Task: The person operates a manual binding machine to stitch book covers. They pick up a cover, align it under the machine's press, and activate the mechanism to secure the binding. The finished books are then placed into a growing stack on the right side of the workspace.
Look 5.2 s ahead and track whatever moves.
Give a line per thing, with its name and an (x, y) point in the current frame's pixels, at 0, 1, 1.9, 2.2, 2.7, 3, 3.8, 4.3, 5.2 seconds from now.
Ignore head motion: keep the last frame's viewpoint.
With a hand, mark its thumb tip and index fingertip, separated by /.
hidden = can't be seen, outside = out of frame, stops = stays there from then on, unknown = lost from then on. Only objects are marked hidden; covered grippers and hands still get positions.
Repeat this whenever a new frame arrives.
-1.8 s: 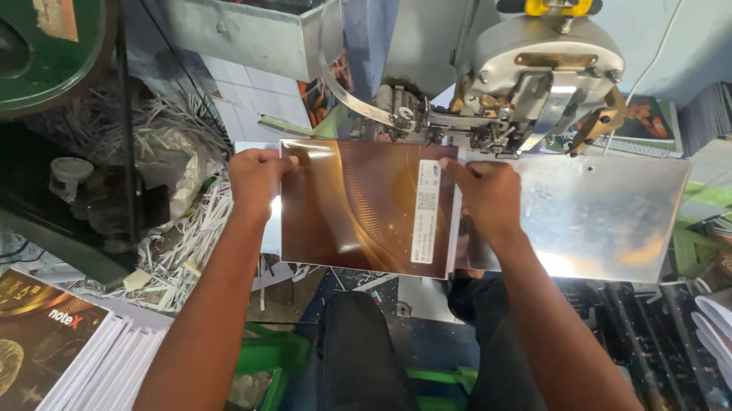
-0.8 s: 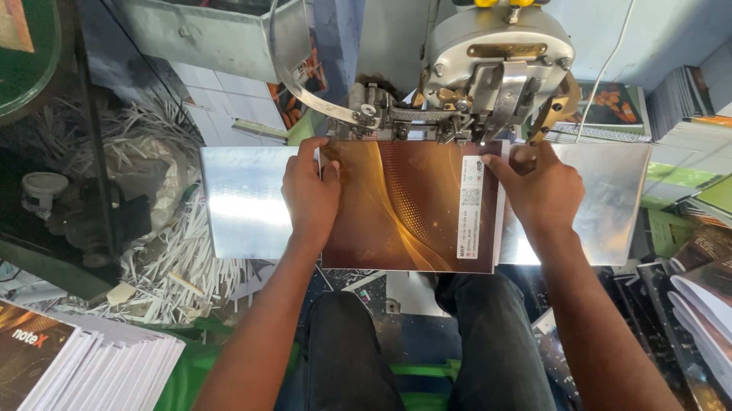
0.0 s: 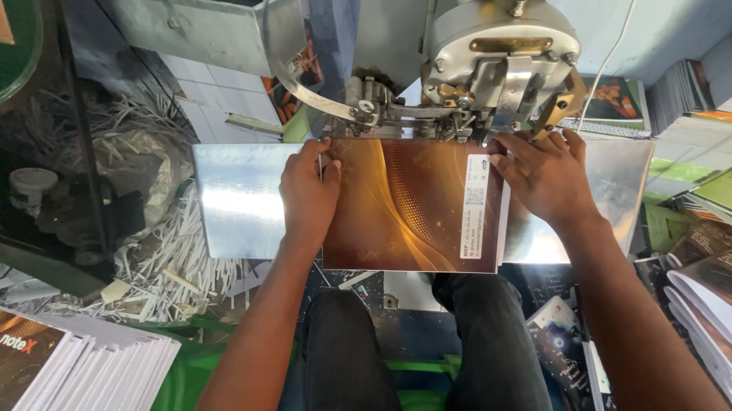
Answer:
brown and gold notebook: (414, 204) (477, 203) (505, 204) (517, 205) (534, 206) (538, 209) (597, 203) outside (698, 265)
left hand: (335, 164)/(326, 144) (398, 165)/(393, 146) (429, 173)/(424, 139) (448, 177)/(442, 144) (462, 183)/(458, 151) (465, 184)/(460, 153) (546, 211)/(516, 194) (675, 172)/(662, 221) (619, 192)/(637, 196)
right hand: (499, 162)/(503, 138) (564, 160)/(568, 135) (509, 162)/(511, 135) (500, 165)/(508, 133) (517, 168)/(525, 137) (521, 170)/(529, 141) (603, 179)/(611, 125) (725, 220)/(725, 199) (695, 352)/(672, 322)

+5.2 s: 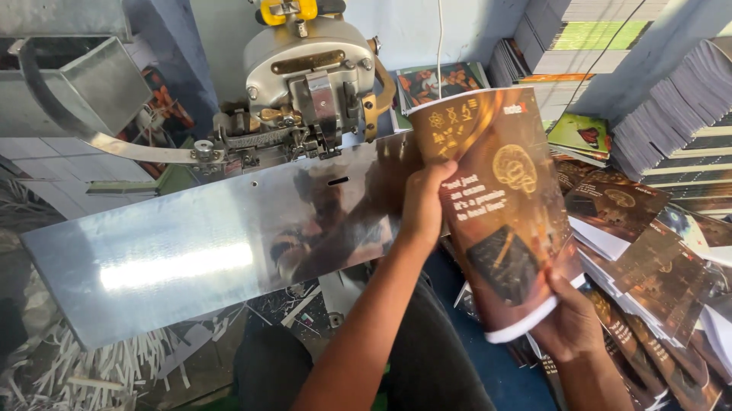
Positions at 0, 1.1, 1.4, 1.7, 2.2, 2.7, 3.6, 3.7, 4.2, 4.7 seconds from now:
brown and gold notebook: (501, 208) (535, 181) (651, 177) (707, 186) (636, 225) (603, 215) (603, 215) (603, 215) hidden hidden
left hand: (448, 162)/(466, 161) (449, 182)/(435, 170) (446, 189)/(436, 175) (446, 192)/(440, 179) (442, 193)/(437, 181) (436, 198)/(431, 182) (277, 239)/(267, 219) (256, 246)/(244, 227) (156, 301)/(135, 283) (56, 384)/(4, 369)
right hand: (551, 274)/(534, 255) (569, 258)/(573, 247) (661, 253)/(668, 243) (709, 241)/(722, 232) (658, 239)/(643, 246) (622, 190)/(624, 184) (347, 215)/(337, 190) (324, 219)/(310, 195) (227, 231)/(185, 203) (170, 243)/(148, 190)

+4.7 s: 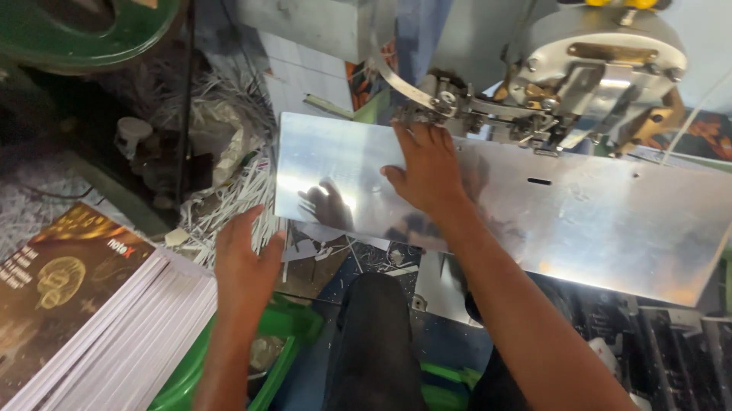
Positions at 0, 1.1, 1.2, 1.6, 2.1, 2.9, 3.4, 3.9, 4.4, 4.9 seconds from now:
brown and gold notebook: (51, 297) (31, 323) (33, 326) (34, 315) (55, 325) (65, 330) (102, 277) (249, 265) (308, 264) (320, 264)
left hand: (279, 236)/(259, 206) (145, 298)/(135, 282) (145, 310)/(132, 290) (78, 315)/(104, 327) (80, 340)/(97, 324) (80, 341)/(76, 343) (113, 299)/(100, 283) (230, 274)/(240, 254) (274, 241)/(279, 214) (287, 211)/(304, 181)
right hand: (383, 172)/(395, 121) (382, 172)/(392, 123) (383, 172)/(393, 123) (382, 169)/(392, 120) (383, 170)/(393, 120) (383, 172)/(392, 121) (386, 170)/(395, 121) (373, 166)/(386, 128) (397, 232)/(385, 221) (426, 216)/(416, 205)

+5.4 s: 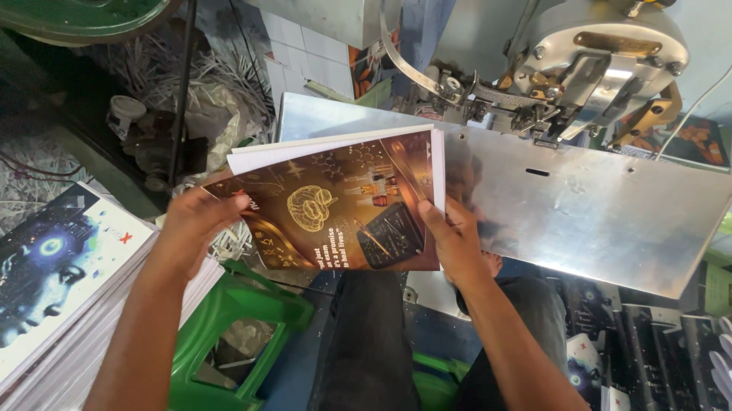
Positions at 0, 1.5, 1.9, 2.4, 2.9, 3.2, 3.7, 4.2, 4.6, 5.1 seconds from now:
brown and gold notebook: (337, 205) (263, 118) (316, 150) (356, 163) (398, 177) (435, 185) (467, 190) (470, 192) (514, 204) (533, 208)
left hand: (242, 200)/(239, 190) (109, 75)/(179, 108) (239, 98)/(246, 89) (289, 112)/(283, 112) (335, 122)/(321, 126) (370, 130)/(355, 135) (407, 138)/(386, 140) (409, 140)/(393, 128) (451, 150)/(452, 129) (469, 156)/(469, 135)
right hand: (425, 206)/(415, 194) (349, 164)/(342, 146) (389, 134)/(385, 131) (427, 135)/(430, 149) (483, 148)/(489, 169) (526, 155)/(532, 173) (561, 169)/(577, 140) (568, 173)/(581, 147) (609, 181)/(622, 155) (639, 189)/(649, 159)

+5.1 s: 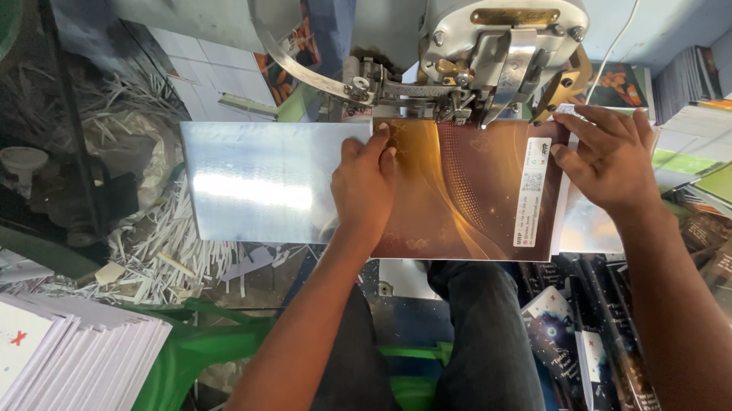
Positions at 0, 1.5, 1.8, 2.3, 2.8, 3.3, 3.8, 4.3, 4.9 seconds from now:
brown and gold notebook: (469, 190) (573, 198) (668, 196) outside outside outside outside stops
left hand: (390, 152)/(387, 130) (514, 190)/(508, 154) (671, 176)/(616, 183) outside outside (691, 245)/(682, 250) (642, 236)/(643, 240) (561, 215)/(567, 214) (366, 190)/(370, 171)
right hand: (561, 154)/(565, 121) (586, 168)/(589, 104) (669, 172)/(676, 146) outside outside outside outside/(714, 360) (691, 266)/(673, 258) (504, 179)/(501, 160)

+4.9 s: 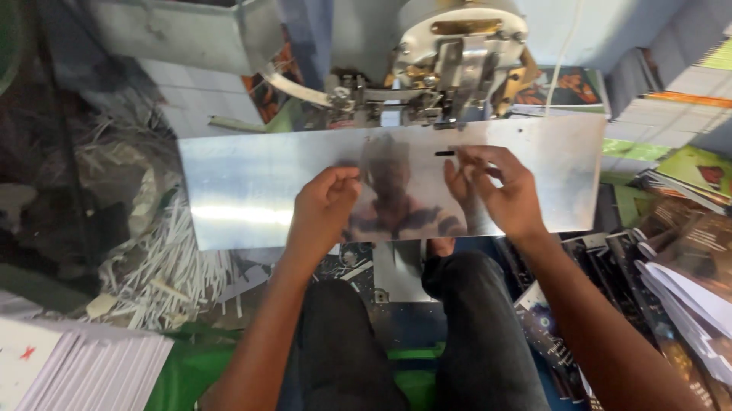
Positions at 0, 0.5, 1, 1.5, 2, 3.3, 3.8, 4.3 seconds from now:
blue and white notebook with face design: (18, 360) (18, 360) outside outside outside outside (33, 338) (114, 284)
left hand: (353, 188)/(355, 172) (183, 259)/(157, 232) (99, 331)/(43, 316) (108, 368)/(77, 338) outside/(103, 370) outside (26, 344)/(36, 321) (105, 252)/(102, 221)
right hand: (475, 170)/(471, 153) (370, 182)/(367, 158) (361, 187)/(360, 160) (256, 237)/(248, 218) (133, 290)/(145, 264) (193, 359)/(182, 344) (218, 253)/(203, 239) (247, 232)/(237, 223)

